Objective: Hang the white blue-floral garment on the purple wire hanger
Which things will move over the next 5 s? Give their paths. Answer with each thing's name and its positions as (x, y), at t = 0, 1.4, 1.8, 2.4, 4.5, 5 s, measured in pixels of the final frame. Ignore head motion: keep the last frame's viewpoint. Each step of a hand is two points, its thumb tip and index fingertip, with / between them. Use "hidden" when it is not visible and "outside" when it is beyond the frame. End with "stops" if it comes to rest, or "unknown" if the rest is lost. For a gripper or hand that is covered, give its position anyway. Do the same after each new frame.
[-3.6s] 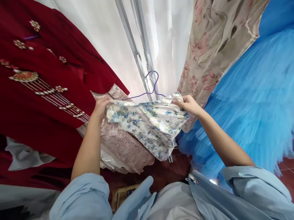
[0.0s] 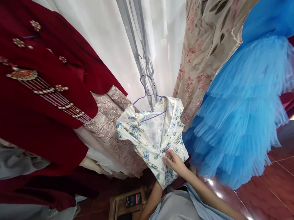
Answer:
white blue-floral garment: (156, 139) (162, 130) (152, 130) (153, 130) (162, 134) (178, 159)
right hand: (165, 156)/(165, 153) (167, 152)/(169, 154) (167, 160)/(169, 163) (163, 144)/(166, 150) (151, 146)/(149, 137) (184, 135)/(186, 137)

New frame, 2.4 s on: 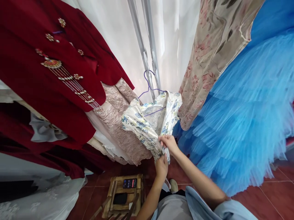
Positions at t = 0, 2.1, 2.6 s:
white blue-floral garment: (153, 123) (160, 128) (169, 152)
right hand: (158, 137)/(160, 143) (147, 137)/(147, 129) (179, 131)/(180, 133)

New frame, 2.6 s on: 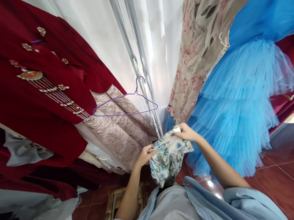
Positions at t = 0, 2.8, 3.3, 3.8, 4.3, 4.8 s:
white blue-floral garment: (168, 156) hidden (146, 132) (151, 125) (153, 127) (154, 120)
purple wire hanger: (133, 101) hidden hidden (144, 95) stops
right hand: (175, 134)/(177, 136) (165, 177)/(156, 177) (164, 158)/(159, 158) (155, 146)/(155, 147) (158, 147)/(159, 149) (158, 148)/(160, 152)

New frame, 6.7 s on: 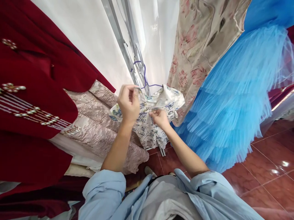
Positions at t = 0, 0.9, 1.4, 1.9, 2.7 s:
white blue-floral garment: (151, 120) (153, 119) (158, 137) (162, 155) (158, 130)
left hand: (137, 90)/(139, 90) (115, 116)/(116, 110) (139, 127)/(139, 126) (162, 138)/(166, 142) (120, 139)/(120, 139)
right hand: (150, 114)/(151, 118) (161, 155)/(162, 157) (162, 160)/(163, 158) (165, 152)/(167, 153) (170, 97)/(169, 99)

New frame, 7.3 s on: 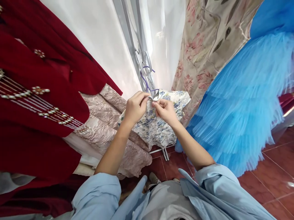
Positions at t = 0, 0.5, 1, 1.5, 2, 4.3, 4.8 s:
white blue-floral garment: (155, 120) (154, 121) (148, 125) (176, 151) (184, 136) (175, 149) (151, 133)
left hand: (148, 98)/(151, 99) (138, 93)/(139, 94) (108, 116)/(115, 118) (169, 145)/(169, 145) (170, 153)/(170, 149) unknown
right hand: (151, 102)/(154, 109) (149, 111)/(152, 117) (150, 138)/(153, 141) (172, 140)/(180, 140) (176, 99)/(178, 97) (185, 145)/(182, 138) (171, 155)/(170, 158)

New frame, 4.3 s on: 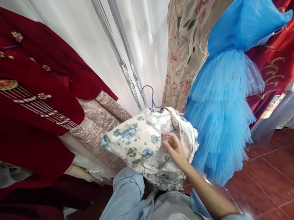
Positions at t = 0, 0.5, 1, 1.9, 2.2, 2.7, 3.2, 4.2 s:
white blue-floral garment: (155, 145) (140, 134) (143, 128) (149, 123) (149, 124) (145, 123) (141, 127) (148, 126)
right hand: (164, 141)/(163, 136) (156, 153)/(156, 156) (150, 151)/(150, 151) (158, 162)/(160, 164) (153, 160)/(157, 164) (139, 98)/(140, 103) (142, 106)/(142, 111) (140, 142)/(141, 137)

